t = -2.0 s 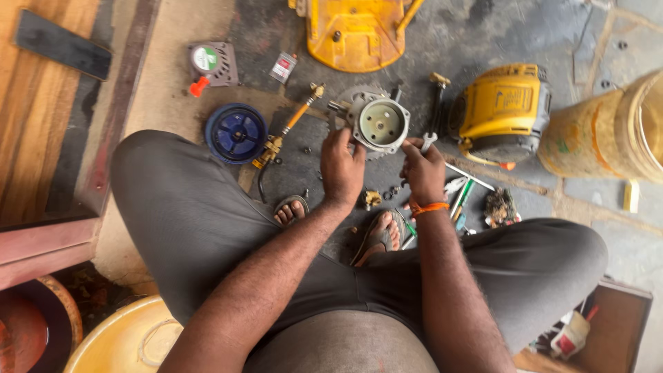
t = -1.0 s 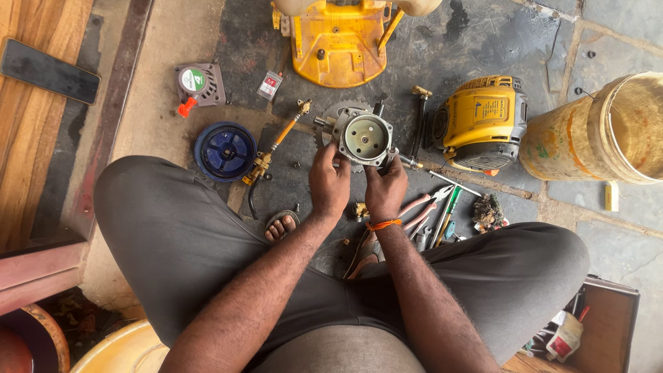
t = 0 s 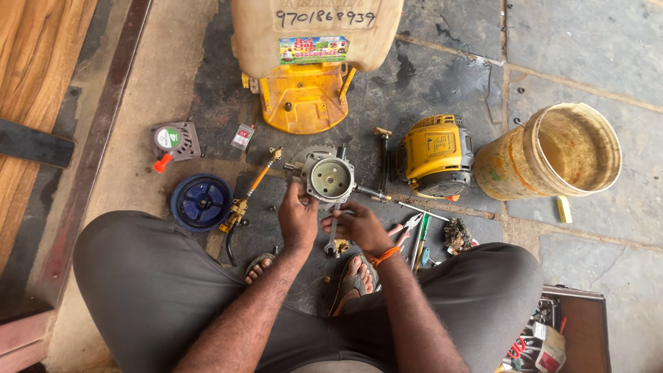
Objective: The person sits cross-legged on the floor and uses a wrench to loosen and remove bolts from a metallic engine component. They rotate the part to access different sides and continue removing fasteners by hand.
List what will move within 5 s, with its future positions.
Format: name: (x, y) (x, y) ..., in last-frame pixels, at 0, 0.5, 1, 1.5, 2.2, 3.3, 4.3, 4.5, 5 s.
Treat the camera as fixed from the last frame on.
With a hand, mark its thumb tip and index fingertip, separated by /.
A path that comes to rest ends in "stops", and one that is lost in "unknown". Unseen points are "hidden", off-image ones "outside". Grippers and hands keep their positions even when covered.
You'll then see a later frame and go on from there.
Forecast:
small steel wrench: (334, 228) (350, 209) (367, 189) (325, 211) (379, 178) (358, 196) stops
right hand: (339, 209)/(333, 211) (333, 204)/(325, 202) (373, 195)/(368, 193) (331, 204)/(325, 204) (387, 181)/(375, 187) (340, 198)/(348, 190) (335, 195)/(345, 190) stops

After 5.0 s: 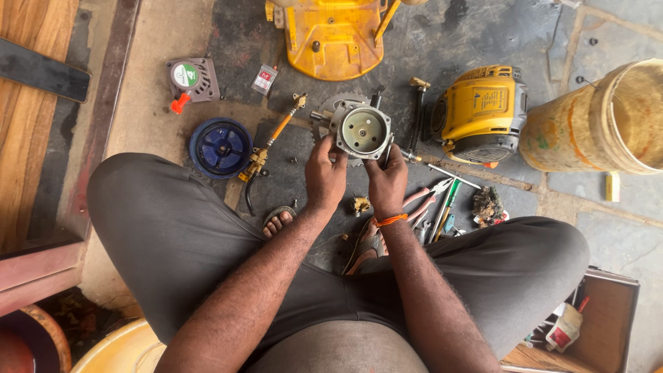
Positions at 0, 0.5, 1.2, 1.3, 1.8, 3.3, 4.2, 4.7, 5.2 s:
round silver engine housing: (364, 132) (364, 131) (364, 130) (364, 130) (364, 130) (346, 131) (335, 128) (363, 129) (364, 130)
left hand: (346, 149)/(338, 135) (347, 150)/(338, 134) (344, 149)/(337, 136) (346, 148)/(338, 137) (346, 145)/(337, 135) (331, 153)/(328, 139) (325, 149)/(317, 140) (349, 148)/(340, 134) (352, 149)/(340, 135)
right hand: (364, 154)/(371, 152) (364, 154)/(374, 149) (395, 151)/(384, 170) (400, 152)/(381, 170) (364, 160)/(375, 153) (356, 157)/(365, 142) (346, 156)/(361, 140) (365, 157)/(373, 148) (365, 155)/(372, 149)

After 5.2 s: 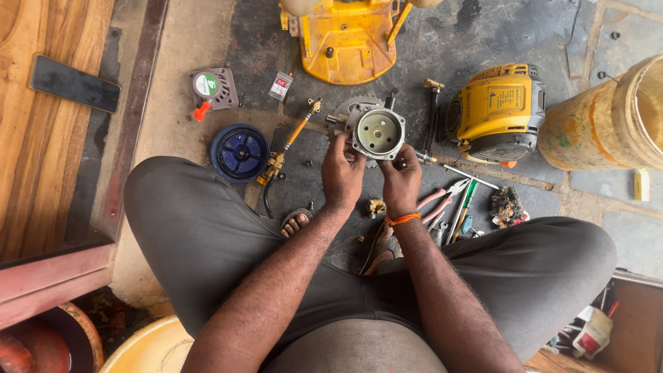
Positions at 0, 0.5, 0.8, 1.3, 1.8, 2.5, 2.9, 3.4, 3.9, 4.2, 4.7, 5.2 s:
round silver engine housing: (378, 133) (378, 133) (379, 132) (379, 132) (379, 133) (377, 132) (379, 131) (379, 131) (378, 131) (369, 136) (363, 126) (364, 127)
small metal bolt: hidden hidden hidden hidden hidden hidden (344, 152) (337, 167) (330, 181) (325, 190) stops
left hand: (366, 152)/(354, 138) (364, 151)/(354, 136) (362, 149)/(354, 139) (359, 150)/(352, 138) (359, 152)/(354, 139) (357, 149)/(350, 137) (336, 153)/(345, 152) (336, 150)/(350, 160) (365, 135)/(358, 132) (357, 114)/(356, 113) (361, 96)/(352, 101) (301, 81)/(305, 98)
right hand: (379, 157)/(386, 151) (381, 157)/(390, 149) (382, 155)/(386, 150) (384, 157)/(387, 148) (381, 156)/(387, 149) (384, 160)/(389, 154) (387, 170)/(381, 167) (407, 151)/(404, 155) (393, 141)/(406, 117) (393, 151)/(391, 152) (374, 164)/(384, 155) (372, 156)/(379, 147)

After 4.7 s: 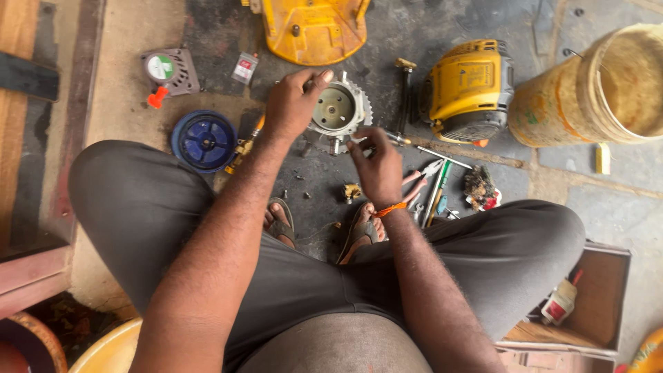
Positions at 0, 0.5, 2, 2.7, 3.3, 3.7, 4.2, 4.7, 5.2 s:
small steel wrench: hidden hidden (366, 164) (330, 167) (368, 143) (375, 144) (388, 118) (371, 126) (367, 132)
left hand: (330, 75)/(321, 82) (263, 60)/(269, 79) (329, 101)/(309, 84) (325, 104)/(311, 95) (322, 104)/(311, 93) (328, 107)/(316, 106) (331, 101)/(310, 92) (331, 107)/(312, 94) (331, 108)/(312, 95)
right hand: (347, 147)/(357, 137) (345, 139)/(352, 130) (355, 164)/(345, 167) (337, 149)/(314, 150) (359, 142)/(349, 151) (380, 137)/(371, 154) (356, 137)/(364, 132) (349, 135)/(358, 136) (345, 134)/(352, 133)

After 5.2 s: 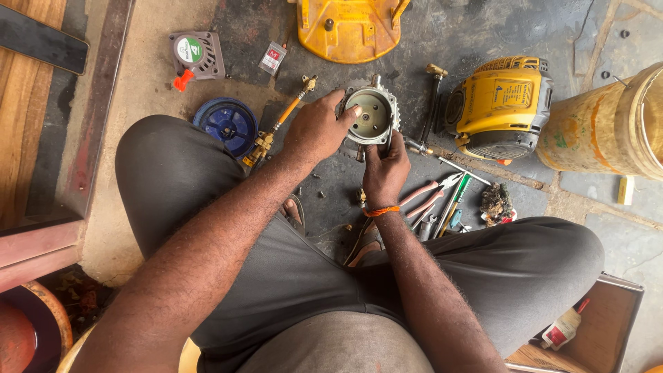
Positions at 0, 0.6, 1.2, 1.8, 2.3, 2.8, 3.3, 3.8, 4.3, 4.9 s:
small steel wrench: (392, 139) (382, 158) (350, 163) (425, 135) (395, 136) (393, 139) (388, 143) hidden hidden hidden
left hand: (358, 111)/(339, 94) (360, 111)/(342, 102) (360, 110)/(340, 98) (359, 109)/(342, 101) (362, 113)/(340, 109) (361, 115)/(341, 113) (361, 113)/(340, 106) (358, 96)/(336, 101) (358, 96)/(338, 103) (350, 83)/(334, 96)
right hand: (368, 138)/(376, 138) (382, 157)/(371, 160) (359, 150)/(347, 154) (433, 132)/(422, 136) (370, 141)/(384, 140) (371, 140)/(380, 135) (370, 140)/(373, 134) (373, 140)/(384, 141) (371, 143)/(380, 134) (371, 139)/(384, 138)

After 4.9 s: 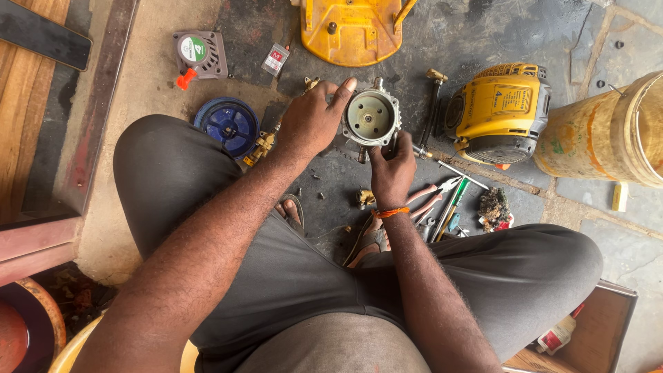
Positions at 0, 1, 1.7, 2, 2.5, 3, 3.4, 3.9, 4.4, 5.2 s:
left hand: (353, 86)/(336, 98) (343, 75)/(338, 112) (349, 78)/(339, 110) (348, 78)/(338, 107) (347, 79)/(338, 105) (348, 80)/(336, 106) (348, 82)/(336, 111) (348, 82)/(336, 109) (350, 83)/(336, 101) (349, 85)/(337, 99)

